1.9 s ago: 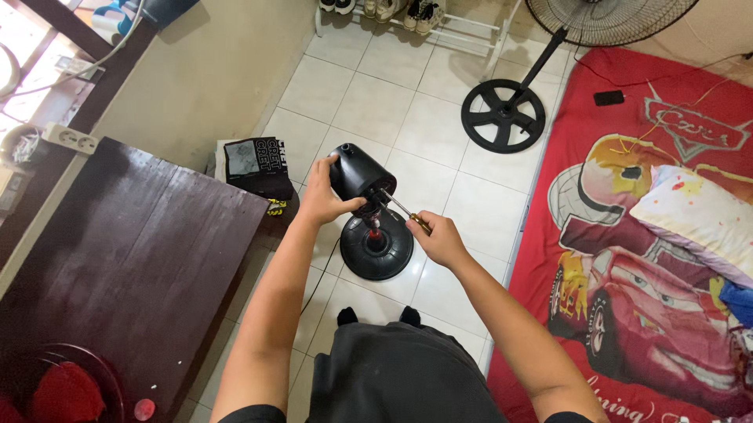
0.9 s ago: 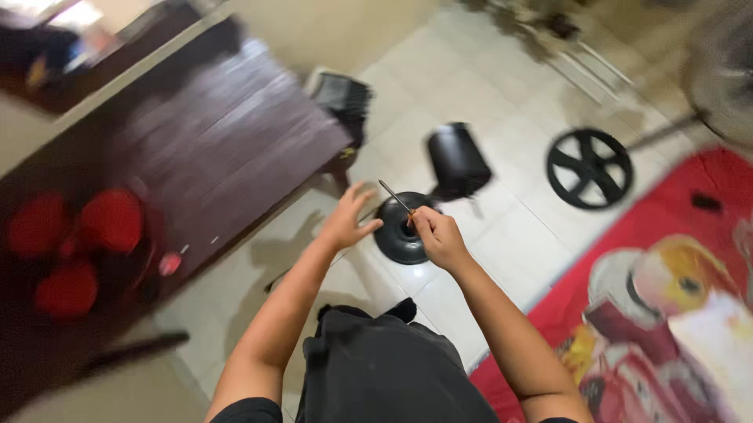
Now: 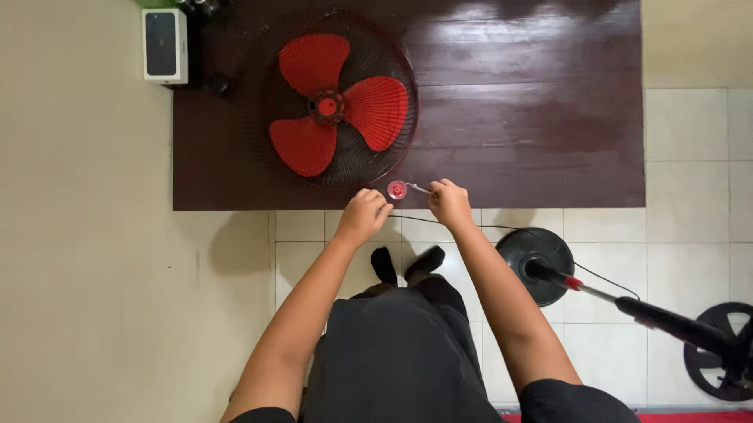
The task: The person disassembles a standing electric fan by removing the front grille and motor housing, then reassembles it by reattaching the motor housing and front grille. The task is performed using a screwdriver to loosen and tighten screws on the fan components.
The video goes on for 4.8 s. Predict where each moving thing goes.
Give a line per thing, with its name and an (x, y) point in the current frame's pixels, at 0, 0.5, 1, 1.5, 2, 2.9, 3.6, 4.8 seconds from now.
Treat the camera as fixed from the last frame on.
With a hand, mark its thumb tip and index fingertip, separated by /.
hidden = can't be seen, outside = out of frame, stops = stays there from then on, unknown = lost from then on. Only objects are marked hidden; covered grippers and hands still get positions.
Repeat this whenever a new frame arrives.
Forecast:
yellow-handled screwdriver: (427, 192) (419, 184) (490, 255) (569, 374) outside outside outside outside
small silver screw: (444, 220) (460, 236) (477, 252) (567, 372) (630, 392) hidden hidden hidden
left hand: (391, 207)/(386, 207) (394, 202)/(391, 198) (475, 258)/(475, 251) (551, 366)/(561, 365) (617, 373)/(618, 375) (662, 379)/(658, 379) (696, 379)/(696, 377) (703, 376)/(707, 373)
right hand: (429, 198)/(429, 193) (421, 183)/(420, 179) (474, 257)/(473, 259) (555, 368)/(552, 364) outside outside outside outside

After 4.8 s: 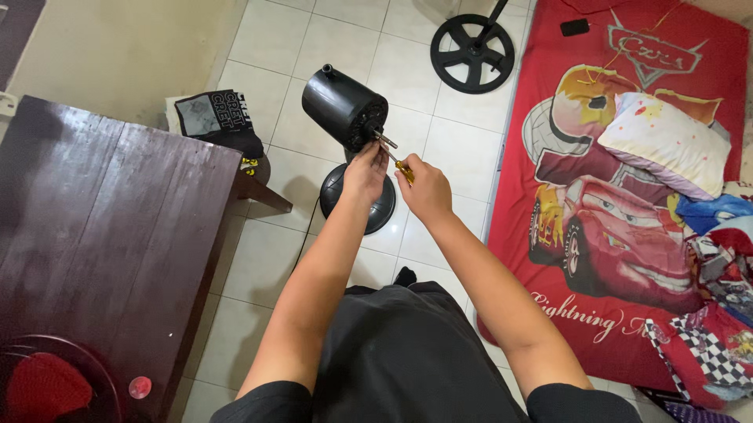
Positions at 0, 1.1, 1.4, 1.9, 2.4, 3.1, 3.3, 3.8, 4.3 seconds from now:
left hand: (376, 145)/(376, 141) (356, 160)/(311, 143) (352, 156)/(301, 90) stops

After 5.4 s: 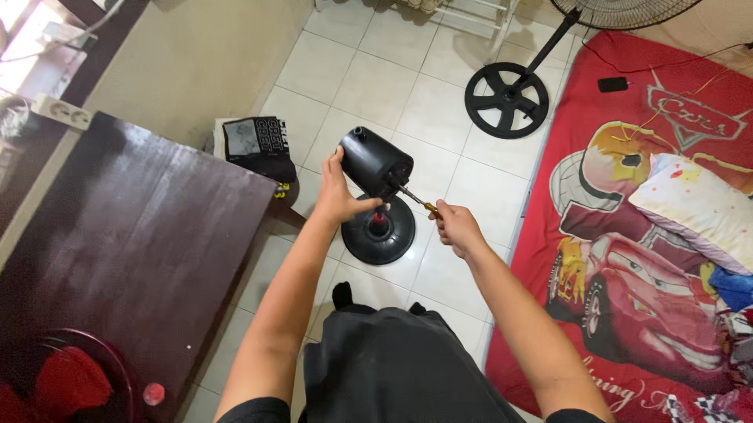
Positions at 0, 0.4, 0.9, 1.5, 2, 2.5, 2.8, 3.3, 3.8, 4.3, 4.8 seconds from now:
yellow-handled screwdriver: (426, 206) (421, 205) (418, 209) (414, 210) (414, 206) (415, 210) (413, 210) (415, 205) (418, 204) (430, 222) (437, 203)
left hand: (379, 204)/(338, 147) (376, 202)/(336, 141) (374, 198)/(338, 140) (373, 201)/(336, 130) (371, 200)/(335, 132) (373, 202)/(339, 131) (371, 200)/(339, 129) (374, 201)/(342, 130) (374, 203)/(340, 132) (376, 210)/(352, 137) (376, 211)/(357, 138)
right hand: (436, 200)/(430, 217) (425, 217)/(433, 206) (422, 223)/(434, 213) (415, 223)/(423, 218) (416, 213)/(421, 216) (413, 215)/(421, 227) (417, 208)/(414, 225) (412, 209)/(415, 214) (414, 208)/(416, 214) (431, 230)/(430, 229) (440, 211)/(437, 209)

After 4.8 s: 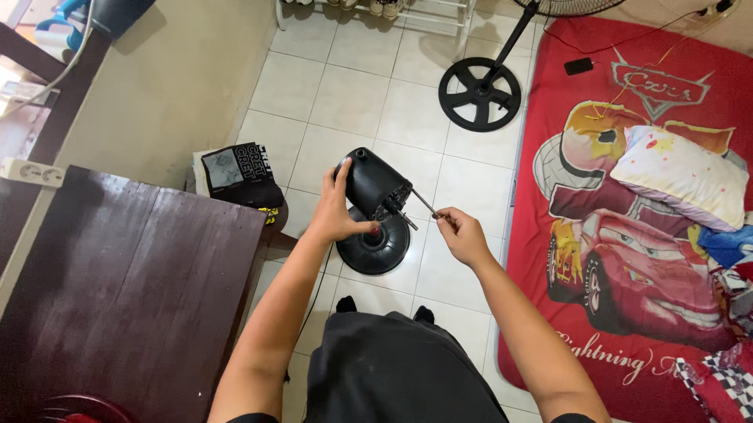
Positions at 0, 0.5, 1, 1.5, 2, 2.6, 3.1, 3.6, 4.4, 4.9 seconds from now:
yellow-handled screwdriver: (434, 213) (423, 226) (420, 225) (414, 221) (415, 219) (408, 216) (406, 214) (418, 211) (424, 207) (423, 205)
right hand: (439, 220)/(435, 218) (424, 235)/(424, 223) (421, 234)/(422, 223) (415, 230)/(414, 218) (415, 227)/(412, 216) (418, 228)/(412, 215) (407, 221)/(407, 216) (421, 216)/(420, 210) (422, 210)/(423, 204) (421, 209)/(422, 204)

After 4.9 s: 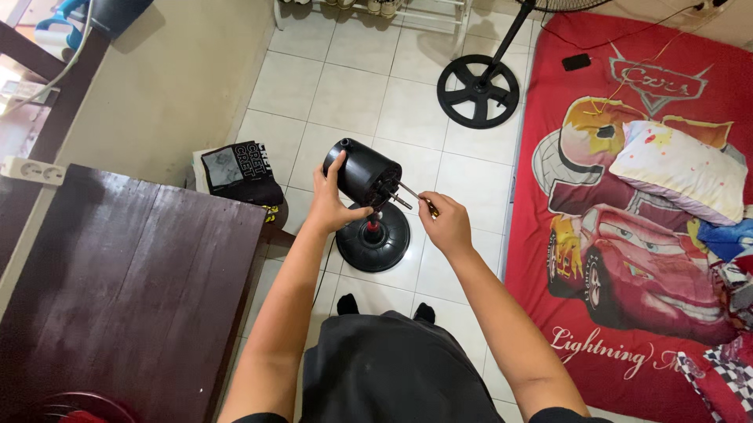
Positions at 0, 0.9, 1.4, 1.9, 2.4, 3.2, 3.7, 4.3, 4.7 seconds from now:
yellow-handled screwdriver: (420, 197) (419, 198) (418, 220) (406, 218) (404, 217) (399, 219) (407, 219) (415, 231) (432, 178)
left hand: (369, 214)/(341, 151) (370, 218)/(345, 156) (374, 212)/(344, 150) (373, 214)/(344, 152) (373, 213)/(344, 152) (374, 217)/(346, 154) (376, 217)/(346, 156) (370, 217)/(350, 152) (360, 213)/(365, 164)
right hand: (419, 202)/(419, 196) (418, 198)/(421, 201) (418, 224)/(418, 216) (405, 224)/(406, 219) (405, 223)/(405, 219) (400, 226)/(404, 224) (405, 221)/(411, 225) (412, 233)/(419, 230) (413, 197)/(421, 171)

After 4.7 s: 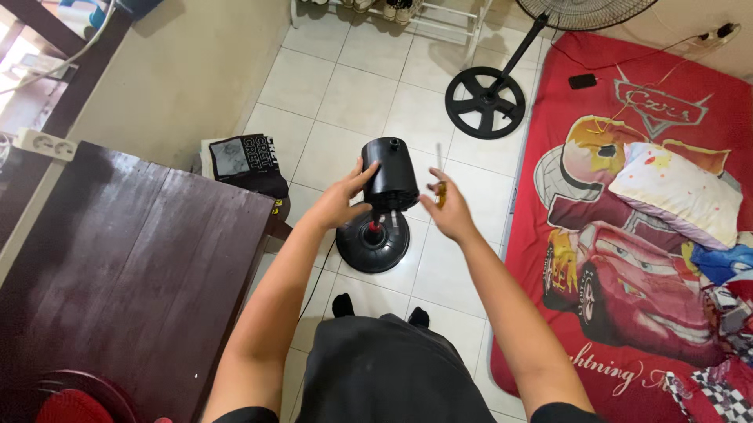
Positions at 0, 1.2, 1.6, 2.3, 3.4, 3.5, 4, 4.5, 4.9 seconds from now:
yellow-handled screwdriver: (440, 181) (423, 187) (422, 199) (418, 182) (426, 192) (425, 196) (421, 197) (425, 192) (429, 187)
black standing fan with bare motor housing: (389, 174) (387, 185) (385, 200) (390, 185) (388, 194) (387, 198) (389, 189) (388, 180) (389, 181)
left hand: (367, 211)/(376, 162) (378, 204)/(376, 188) (378, 222)/(372, 193) (378, 188)/(385, 204) (380, 212)/(375, 194) (379, 217)/(375, 195) (377, 191)/(378, 202) (374, 166)/(380, 190) (360, 182)/(368, 194)
right hand: (420, 198)/(430, 174) (396, 207)/(409, 197) (398, 223)/(409, 201) (410, 183)/(403, 198) (404, 210)/(411, 200) (404, 215)/(410, 200) (407, 197)/(405, 201) (407, 174)/(396, 201) (414, 184)/(416, 199)

